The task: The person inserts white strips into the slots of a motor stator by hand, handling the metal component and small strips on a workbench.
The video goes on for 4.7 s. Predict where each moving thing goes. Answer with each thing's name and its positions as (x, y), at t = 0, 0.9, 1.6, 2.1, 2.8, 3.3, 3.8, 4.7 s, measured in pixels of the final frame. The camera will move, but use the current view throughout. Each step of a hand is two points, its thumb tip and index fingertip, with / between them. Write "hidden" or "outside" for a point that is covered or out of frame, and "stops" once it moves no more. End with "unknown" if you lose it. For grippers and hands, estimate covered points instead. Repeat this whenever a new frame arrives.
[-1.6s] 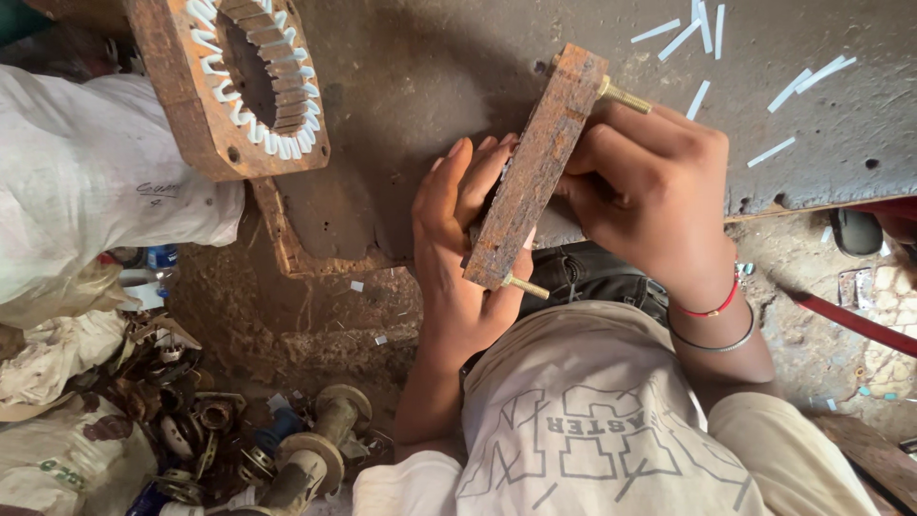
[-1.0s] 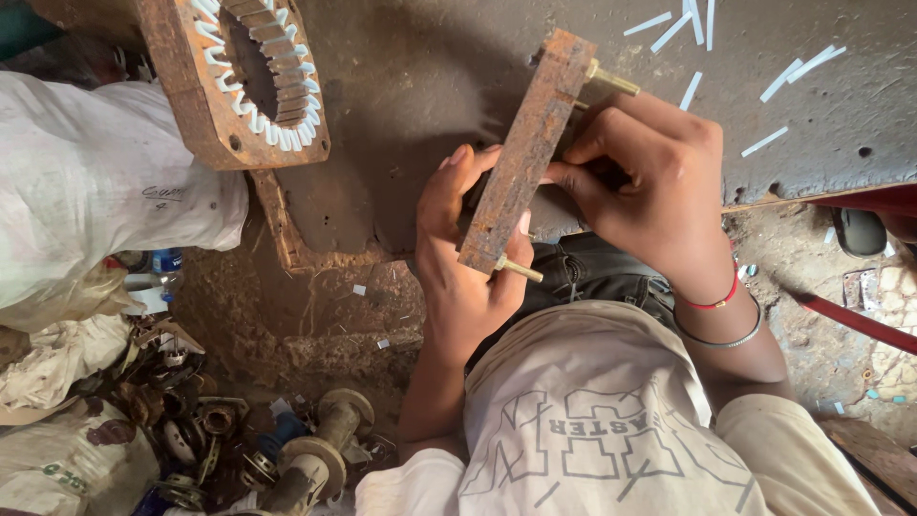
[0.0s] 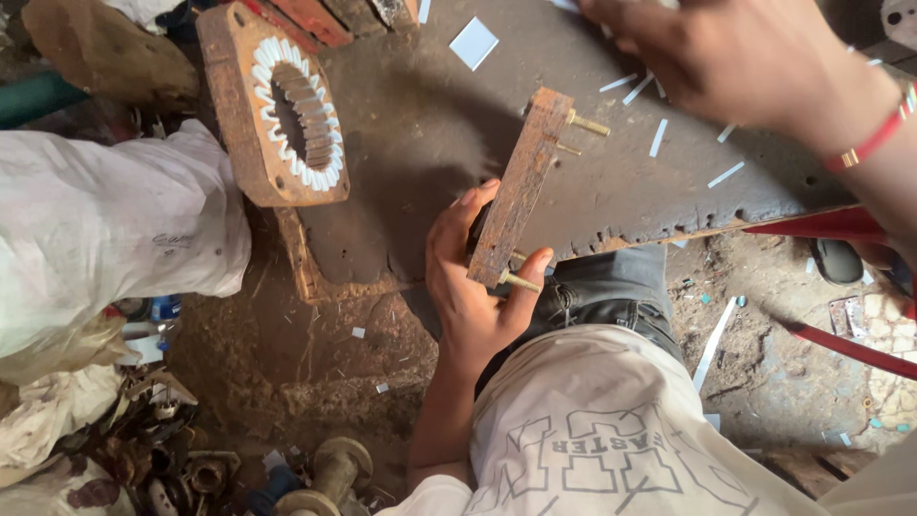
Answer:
white insulation paper piece: hidden hidden (610, 286) (601, 317) (536, 218) (531, 216) (521, 222) hidden
left hand: (544, 254)/(470, 197) (438, 331)/(407, 300) (589, 299)/(583, 279) (607, 328)/(580, 313) (543, 268)/(478, 204) (519, 255)/(487, 212) (515, 269)/(484, 223) (537, 261)/(486, 210)
right hand: (648, 51)/(622, 21) (731, 48)/(756, 35) (624, 293)/(621, 275) (627, 332)/(612, 305) (563, 224)/(558, 217) (555, 216)/(553, 211) (528, 226)/(553, 214) (535, 246)/(552, 237)

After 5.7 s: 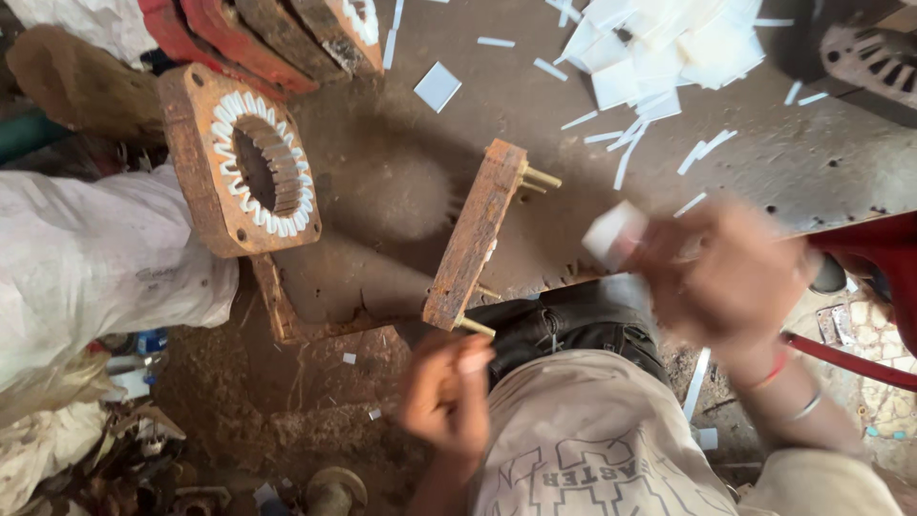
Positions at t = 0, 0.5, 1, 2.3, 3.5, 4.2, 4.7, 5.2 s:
rusty stator with brass bolts: (476, 235) (476, 235) (476, 235) (484, 232) (484, 218) (484, 218) (484, 218) (493, 221)
white insulation paper piece: (613, 234) (555, 321) (541, 343) hidden hidden hidden hidden hidden
white insulation paper piece: hidden hidden hidden hidden (541, 324) (542, 348) (514, 218) hidden
left hand: (472, 343)/(473, 331) (534, 328)/(541, 304) (541, 352)/(526, 340) (514, 324)/(441, 200) (529, 337)/(530, 318) (556, 353)/(530, 348) (382, 217)/(401, 210) (470, 194)/(481, 178)
right hand: (632, 234)/(668, 229) (574, 324)/(570, 307) (562, 377)/(560, 338) (634, 137)/(619, 125) (565, 325)/(562, 296) (576, 373)/(564, 350) (549, 213)/(531, 214) (537, 200)/(563, 199)

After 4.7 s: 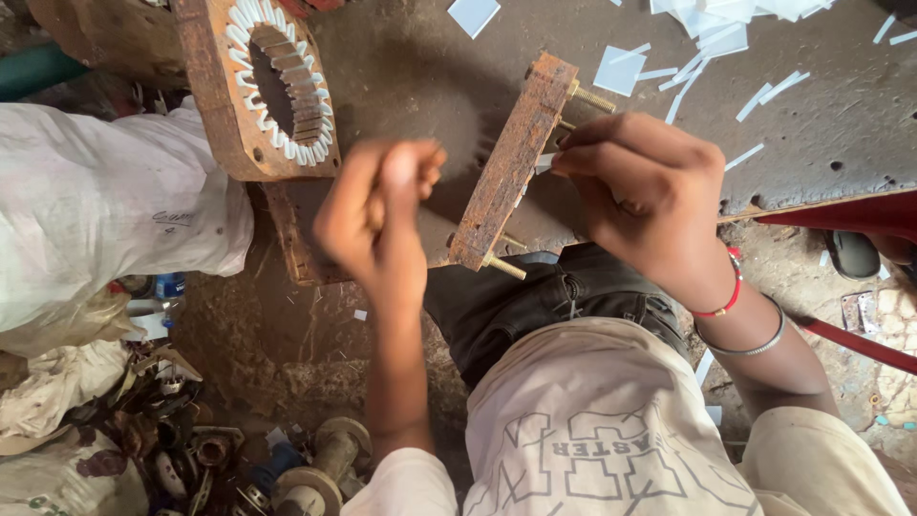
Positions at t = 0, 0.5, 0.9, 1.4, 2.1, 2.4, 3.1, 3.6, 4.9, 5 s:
white insulation paper piece: (620, 70) (620, 70) (620, 70) (636, 167) (578, 278) (601, 289) (523, 217) (529, 216) hidden hidden
left hand: (404, 152)/(424, 148) (498, 135)/(512, 117) (496, 139)/(506, 119) (426, 139)/(417, 109) (554, 287)/(557, 271) (587, 305)/(586, 291) (476, 303)/(442, 260) (519, 271)/(473, 191) (547, 313)/(548, 313) (579, 302)/(584, 295)
right hand: (582, 161)/(564, 159) (571, 145)/(601, 143) (565, 155)/(593, 147) (652, 201)/(629, 157) (584, 288)/(589, 264) (616, 290)/(610, 284) (545, 227)/(547, 214) (535, 229)/(569, 208) (681, 223)/(682, 222) (692, 226)/(697, 231)

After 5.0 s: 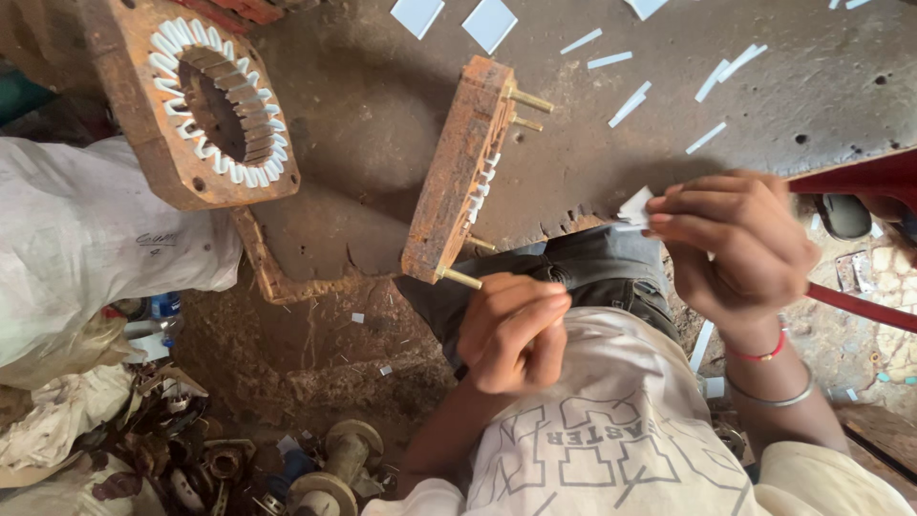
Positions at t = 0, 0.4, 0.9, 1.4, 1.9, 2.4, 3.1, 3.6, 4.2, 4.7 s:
white insulation paper piece: (635, 208) (590, 265) (572, 301) (487, 229) (491, 232) hidden hidden hidden hidden hidden
white insulation paper piece: (489, 23) (489, 23) (489, 23) (489, 23) (489, 23) (489, 23) (587, 258) (577, 291) (527, 154) (511, 139)
left hand: (554, 301)/(555, 294) (568, 276)/(569, 250) (580, 314)/(563, 298) (431, 292)/(396, 244) (449, 278)/(426, 216) (478, 223)/(418, 219) (549, 285)/(534, 264) (580, 327)/(568, 303) (382, 204)/(367, 196) (462, 130)/(469, 108)
right hand: (660, 215)/(664, 220) (610, 271)/(611, 258) (592, 306)/(582, 294) (501, 233)/(510, 217) (504, 229)/(531, 212) (604, 100)/(571, 79) (611, 258)/(617, 252) (609, 278)/(602, 273) (555, 159)/(554, 156) (535, 142)/(531, 146)

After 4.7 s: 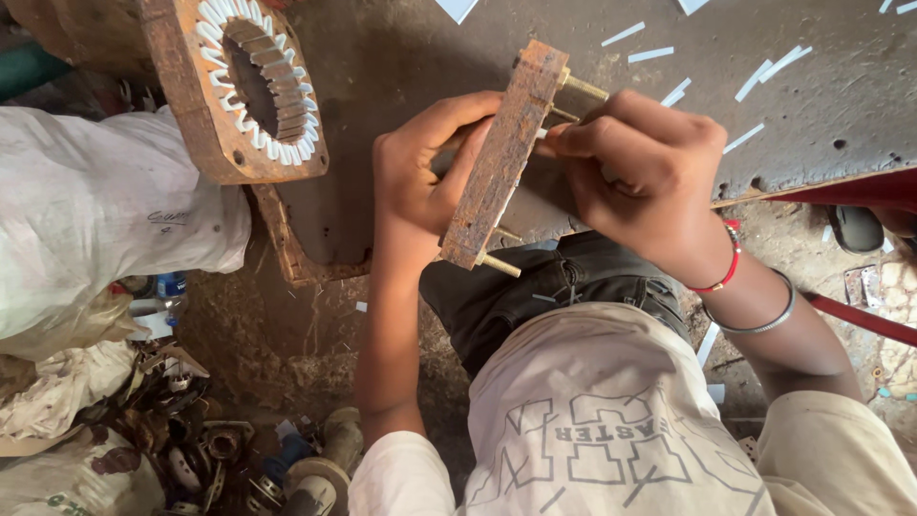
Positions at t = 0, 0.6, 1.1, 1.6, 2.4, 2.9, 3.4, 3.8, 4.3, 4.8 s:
white insulation paper piece: (457, 7) (457, 7) (457, 7) outside (583, 276) (587, 298) (589, 239) (564, 214) (534, 184) hidden
left hand: (490, 122)/(500, 99) (484, 122)/(497, 99) (461, 116)/(464, 94) (430, 108)/(427, 71) (563, 286)/(559, 270) (594, 315)/(573, 295) (474, 267)/(452, 213) (475, 231)/(458, 155) (459, 233)/(459, 125) (455, 230)/(471, 134)
right hand: (564, 137)/(561, 142) (556, 124)/(591, 109) (601, 72)/(528, 31) (553, 21)/outside (589, 282)/(592, 269) (608, 298)/(595, 281) (593, 257)/(614, 222) (565, 199)/(563, 181) (562, 178)/(550, 175) (535, 170)/(564, 163)

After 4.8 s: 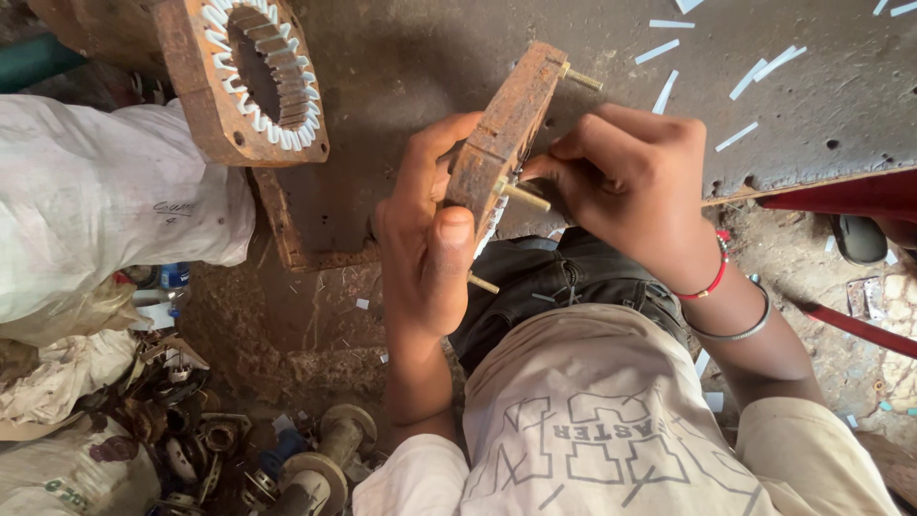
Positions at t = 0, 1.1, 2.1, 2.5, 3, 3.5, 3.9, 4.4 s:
white insulation paper piece: hidden (662, 58) (581, 257) (588, 270) (544, 267) (517, 181) (516, 191) hidden
left hand: (450, 217)/(469, 124) (392, 221)/(376, 190) (556, 274)/(552, 250) (575, 287)/(578, 263) (526, 293)/(508, 280) (485, 278)/(449, 159) (494, 278)/(447, 160) (508, 185)/(450, 164)
right hand: (534, 162)/(563, 155) (685, 77)/(670, 39) (610, 264)/(605, 258) (613, 266)/(608, 259) (556, 279)/(563, 255) (534, 187)/(535, 176) (516, 183)/(558, 176) (658, 81)/(640, 27)

